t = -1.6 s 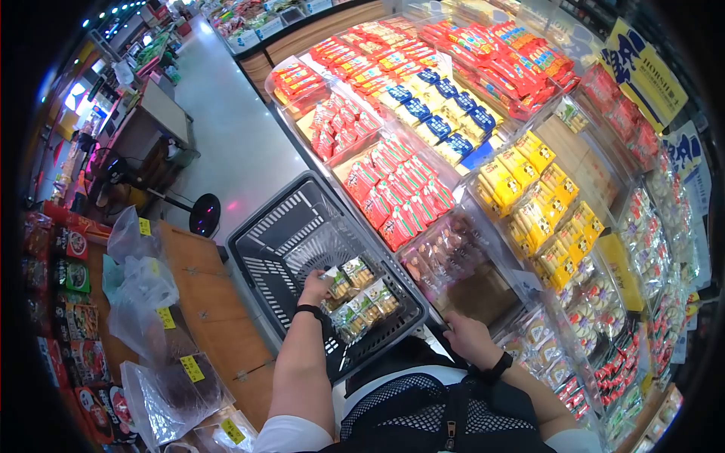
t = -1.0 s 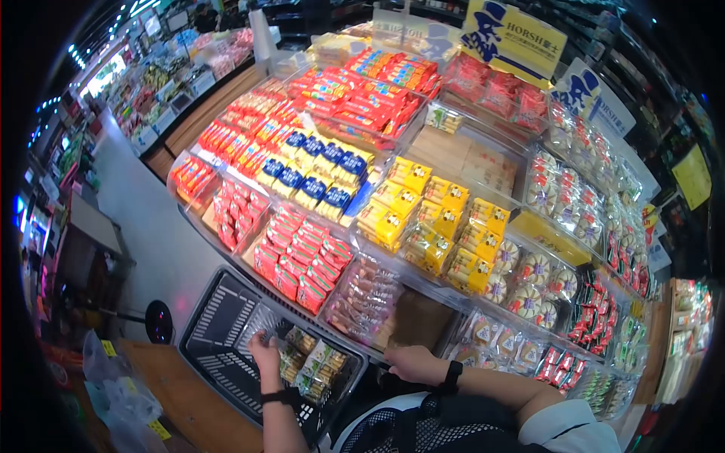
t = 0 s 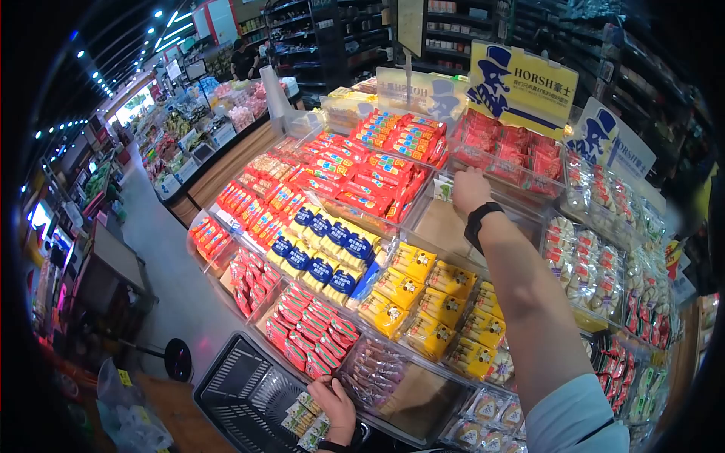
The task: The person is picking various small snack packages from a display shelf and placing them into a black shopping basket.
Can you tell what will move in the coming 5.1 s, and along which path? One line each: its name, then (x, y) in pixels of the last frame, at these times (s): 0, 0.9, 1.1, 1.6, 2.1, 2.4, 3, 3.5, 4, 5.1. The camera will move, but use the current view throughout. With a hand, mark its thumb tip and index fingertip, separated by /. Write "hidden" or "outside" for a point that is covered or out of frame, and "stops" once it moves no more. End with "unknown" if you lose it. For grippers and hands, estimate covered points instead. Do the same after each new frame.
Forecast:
black shopping basket: (270, 402) (270, 402) (270, 402) (270, 402) (270, 402) (270, 402) (270, 402) (277, 414) stops
green and white snack packet: (446, 190) (396, 339) (350, 411) (276, 430) (299, 420) (300, 417) (291, 424) stops
left hand: (334, 382)/(328, 381) (303, 385)/(309, 382) (324, 416)/(330, 403) (273, 427)/(269, 424) (302, 419)/(296, 419) (302, 419)/(291, 418) outside/(220, 450) outside stops
right hand: (459, 185)/(460, 182) (415, 349)/(400, 342) (364, 424)/(355, 420) (375, 442)/(380, 429) (388, 431)/(395, 428) (384, 430)/(392, 429) (389, 428)/(396, 424) stops

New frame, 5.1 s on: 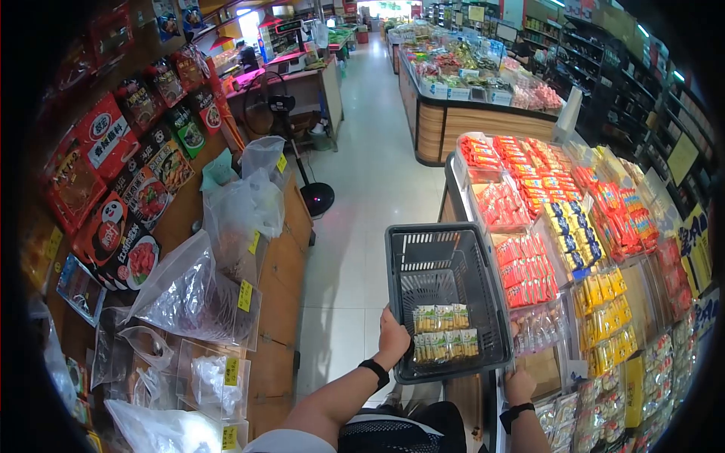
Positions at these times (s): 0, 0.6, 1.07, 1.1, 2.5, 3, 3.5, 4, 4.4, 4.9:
green and white snack packet: (425, 318) (425, 318) (425, 318) (425, 318) (511, 332) (548, 341) (657, 267) (644, 270) stops
left hand: (399, 327)/(389, 304) (399, 326)/(387, 307) (439, 320)/(432, 293) (450, 319)/(445, 293) (539, 328)/(537, 321) (571, 341)/(571, 331) (538, 324)/(533, 316) (520, 313)/(517, 309) (521, 312)/(517, 307) (505, 313)/(502, 307)
right hand: (512, 371)/(516, 373) (509, 373)/(514, 376) (509, 373)/(512, 375) (510, 373)/(512, 375) (549, 344)/(551, 327) (585, 350)/(585, 342) (661, 273)/(659, 278) (645, 275)/(644, 280) stops

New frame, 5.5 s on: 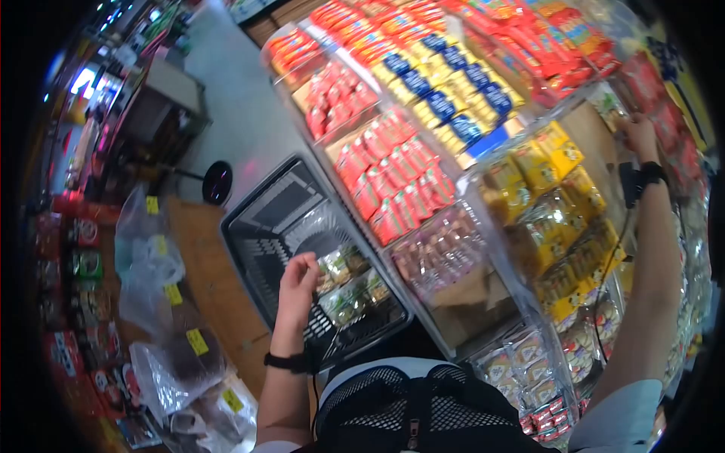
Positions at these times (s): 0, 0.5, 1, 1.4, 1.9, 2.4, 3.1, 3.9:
green and white snack packet: hidden hidden hidden hidden (361, 301) (352, 302) (415, 291) (474, 293)
left hand: (316, 268)/(314, 260) (336, 304)/(323, 278) (358, 306)/(354, 277) (358, 309)/(349, 289) (357, 314)/(347, 296) (349, 311)/(342, 295) (407, 308)/(407, 274) (450, 316)/(445, 270)
right hand: (617, 118)/(622, 123) (615, 122)/(620, 132) (616, 120)/(623, 127) (619, 119)/(623, 132) (618, 119)/(624, 126) (618, 122)/(621, 131) (560, 243)/(546, 208) (507, 316)/(508, 286)

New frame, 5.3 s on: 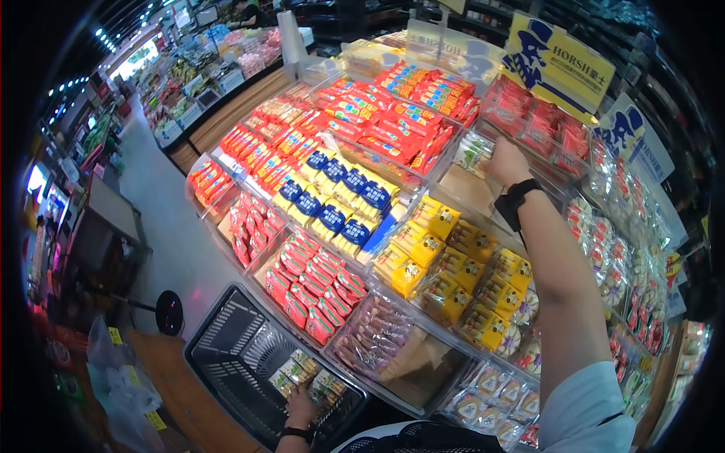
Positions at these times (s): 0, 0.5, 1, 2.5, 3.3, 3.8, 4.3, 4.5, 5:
green and white snack packet: (473, 156) (474, 156) (463, 173) (467, 156) (476, 162) (476, 162) (476, 162) (476, 162) hidden
green and white snack packet: hidden hidden hidden hidden (323, 392) (309, 408) (347, 410) (377, 374) (472, 172)
left hand: (327, 406)/(305, 384) (309, 410)/(297, 391) (320, 403)/(305, 383) (319, 402)/(306, 385) (318, 408)/(308, 391) (312, 425)/(296, 404) (357, 430)/(333, 404) (352, 428)/(330, 399) (317, 404)/(300, 385)
right hand: (484, 166)/(497, 150) (493, 158)/(499, 139) (477, 169)/(478, 156) (479, 159)/(476, 150) (419, 253)/(411, 241) (339, 427)/(329, 384) (363, 423)/(356, 402) (397, 386)/(394, 364) (484, 181)/(490, 172)

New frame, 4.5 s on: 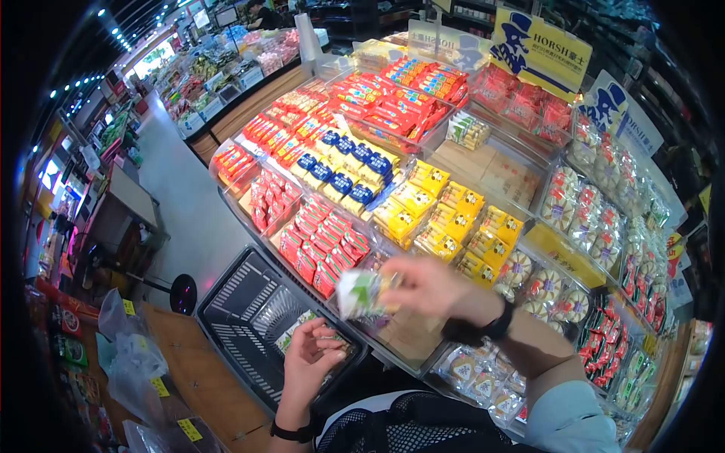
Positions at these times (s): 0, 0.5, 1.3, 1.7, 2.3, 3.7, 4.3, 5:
green and white snack packet: (368, 294) (460, 142) (453, 135) (460, 140) (460, 140) (460, 140) (460, 140) hidden
green and white snack packet: hidden hidden hidden hidden hidden (364, 343) (447, 195) (451, 143)
left hand: (343, 354)/(325, 324) (315, 342)/(301, 325) (313, 341)/(301, 328) (303, 353)/(286, 336) (312, 368)/(304, 353) (355, 353)/(354, 333) (320, 343)/(318, 326) (311, 360)/(307, 351)
right hand: (383, 299)/(382, 281) (470, 148)/(475, 140) (464, 126)/(465, 125) (451, 120)/(457, 121) (386, 316)/(390, 303) (376, 357)/(370, 334) (460, 204)/(465, 194) (455, 152)/(463, 151)

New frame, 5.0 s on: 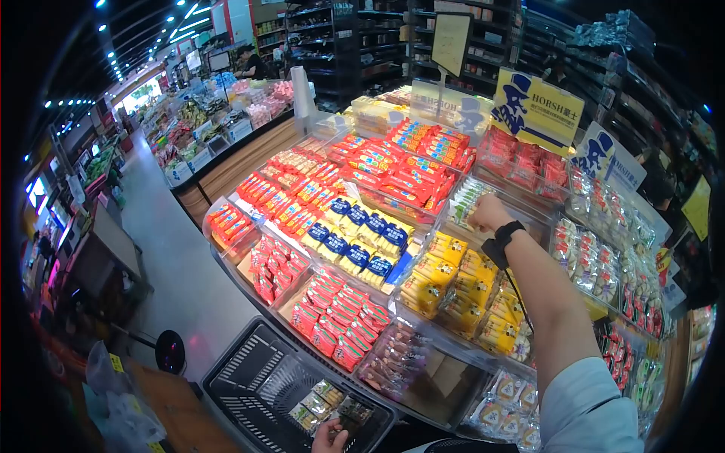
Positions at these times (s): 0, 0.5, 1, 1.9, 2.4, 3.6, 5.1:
green and white snack packet: hidden hidden hidden hidden hidden (378, 415) (477, 212)
left hand: (344, 432)/(337, 423) (339, 427)/(334, 421) (338, 426)/(318, 411) (355, 440)/(344, 427) (352, 417)/(349, 403) (377, 427)/(355, 405) (373, 409)/(369, 396)
right hand: (470, 220)/(477, 218) (476, 209)/(478, 204) (474, 212)/(476, 207) (460, 383)/(461, 371) (465, 401)/(466, 393) (384, 430)/(372, 391) (495, 220)/(496, 209)

